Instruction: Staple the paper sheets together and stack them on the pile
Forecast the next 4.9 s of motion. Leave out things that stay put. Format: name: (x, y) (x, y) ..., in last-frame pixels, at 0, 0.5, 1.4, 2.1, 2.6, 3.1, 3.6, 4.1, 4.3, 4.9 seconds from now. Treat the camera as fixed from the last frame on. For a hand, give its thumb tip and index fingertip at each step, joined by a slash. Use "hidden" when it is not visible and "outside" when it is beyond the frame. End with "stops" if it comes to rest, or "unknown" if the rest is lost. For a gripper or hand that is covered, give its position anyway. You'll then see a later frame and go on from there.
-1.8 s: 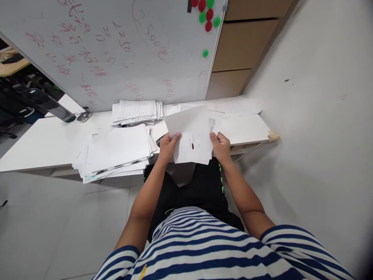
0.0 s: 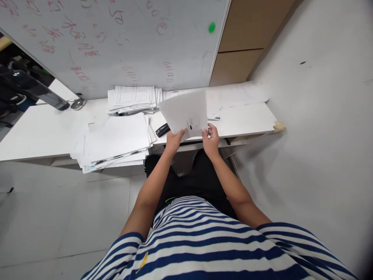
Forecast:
black stapler: (163, 130) (163, 130) (171, 134) (168, 133) (167, 134) (176, 132) (172, 134) stops
paper sheets with a black mark: (186, 114) (198, 134) (193, 144) (192, 141) (192, 140) (191, 142) (196, 144) (194, 147) (194, 146) (207, 126)
left hand: (185, 130)/(183, 129) (187, 136)/(182, 134) (174, 136)/(172, 132) (187, 119)/(184, 119) (190, 123)/(185, 120) (175, 115)/(176, 114) (176, 133)/(171, 134) stops
right hand: (203, 131)/(206, 126) (206, 144)/(205, 143) (206, 148)/(204, 145) (208, 144)/(207, 146) (208, 146)/(206, 147) (207, 150)/(206, 150) (214, 151)/(213, 152) (212, 155)/(211, 156) (210, 156)/(209, 158) (221, 140)/(221, 143)

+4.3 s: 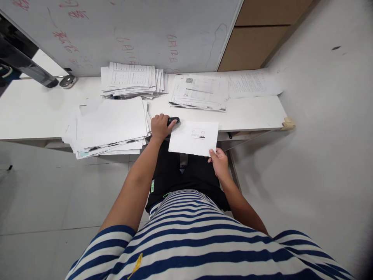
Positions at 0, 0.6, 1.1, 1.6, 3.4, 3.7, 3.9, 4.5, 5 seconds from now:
black stapler: (171, 121) (170, 123) (169, 124) (170, 123) (167, 120) (160, 122) stops
paper sheets with a black mark: (194, 138) (212, 117) (133, 76) (129, 76) stops
paper sheets with a blank back: (200, 90) (200, 90) (200, 90) (202, 90) (191, 98) (206, 103) (204, 106) (203, 97) (201, 98)
left hand: (175, 120)/(169, 121) (174, 121)/(169, 122) (176, 123)/(171, 124) (176, 123)/(170, 124) (173, 119)/(169, 116) (172, 102)/(172, 98) (187, 99)/(182, 101) (192, 97)/(187, 89) (197, 103)/(194, 101)
right hand: (209, 149)/(208, 150) (224, 133)/(224, 136) (143, 75)/(147, 82) (185, 98)/(195, 90) (203, 95)/(203, 98) (222, 101)/(216, 108) (226, 101)/(220, 105) (213, 96)/(215, 91) (205, 104)/(205, 99)

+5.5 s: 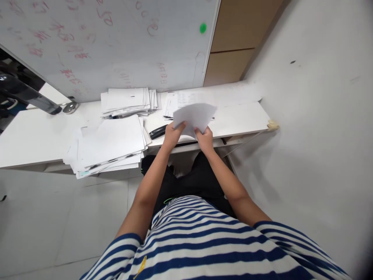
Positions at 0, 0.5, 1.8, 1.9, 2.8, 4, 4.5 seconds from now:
black stapler: (159, 132) (159, 132) (170, 131) (170, 132) stops
paper sheets with a blank back: (194, 117) (186, 115) (185, 144) (185, 144) (185, 145) (204, 133) (164, 98)
left hand: (186, 119)/(184, 120) (184, 122)/(181, 121) (174, 135)/(174, 127) (174, 126)/(172, 116) (166, 110)/(166, 118) (167, 124)/(168, 130) (168, 124)/(168, 129)
right hand: (195, 124)/(195, 121) (197, 133)/(198, 132) (199, 147)/(198, 145) (198, 146)/(198, 146) (199, 148)/(199, 151) (219, 143)/(218, 145) (184, 105)/(188, 111)

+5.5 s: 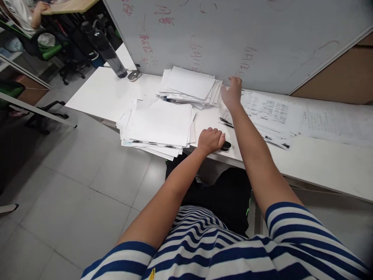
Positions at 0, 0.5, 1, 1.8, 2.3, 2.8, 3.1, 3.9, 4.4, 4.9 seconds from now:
black stapler: (224, 145) (224, 144) (225, 144) (225, 144) (226, 144) (243, 163) stops
printed paper sheets with a stamp: (268, 111) (269, 110) (275, 107) (265, 108) (317, 129) (277, 178) (281, 150) (283, 147) (265, 149) (263, 170)
left hand: (224, 135)/(219, 137) (222, 133)/(218, 137) (222, 133)/(217, 138) (222, 132)/(217, 137) (221, 131)/(217, 135) (260, 163)/(257, 153) (253, 140)/(242, 137) (266, 148)/(259, 144) (258, 155)/(255, 149) (240, 154)/(230, 137)
right hand: (220, 84)/(224, 78) (253, 115)/(263, 110) (260, 120)/(272, 104) (256, 117)/(262, 110) (305, 140)/(294, 127) (297, 170)/(280, 155) (297, 165)/(285, 148) (270, 157)/(277, 152) (270, 164)/(274, 159) (267, 187)/(266, 179)

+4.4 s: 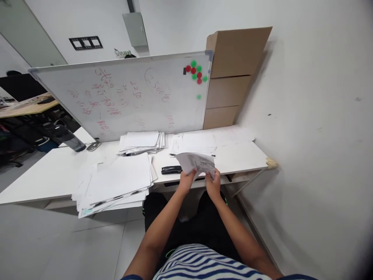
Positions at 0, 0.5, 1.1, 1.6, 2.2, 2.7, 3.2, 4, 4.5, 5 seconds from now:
printed paper sheets with a stamp: (196, 163) (208, 178) (195, 186) (191, 187) (190, 184) (192, 184) (193, 185) (204, 177) (177, 156) (149, 137)
left hand: (197, 169)/(196, 166) (187, 173)/(178, 165) (177, 172)/(175, 166) (177, 173)/(175, 167) (175, 149)/(175, 152) (190, 158)/(185, 153) (192, 159)/(186, 152) (179, 172)/(176, 164) (179, 173)/(176, 166) (180, 174)/(176, 168)
right hand: (207, 172)/(210, 168) (218, 190)/(217, 184) (212, 191)/(209, 187) (209, 190)/(206, 185) (209, 182)/(198, 181) (209, 179)/(197, 177) (200, 180)/(192, 178) (220, 178)/(218, 176) (191, 157)/(190, 156) (163, 138)/(164, 135)

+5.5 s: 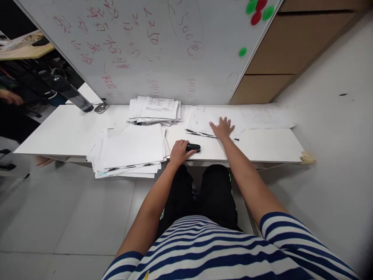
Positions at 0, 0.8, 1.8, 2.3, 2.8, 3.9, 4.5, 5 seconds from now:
paper sheets with faint text: (219, 120) (220, 118) (220, 153) (220, 180) (218, 146) (219, 152) (227, 166) (223, 166)
left hand: (194, 150)/(190, 144) (194, 149)/(189, 143) (189, 144)/(182, 136) (212, 170)/(209, 163) (200, 141)/(194, 143) (211, 158)/(208, 154) (202, 157)/(198, 154) (187, 149)/(185, 145)

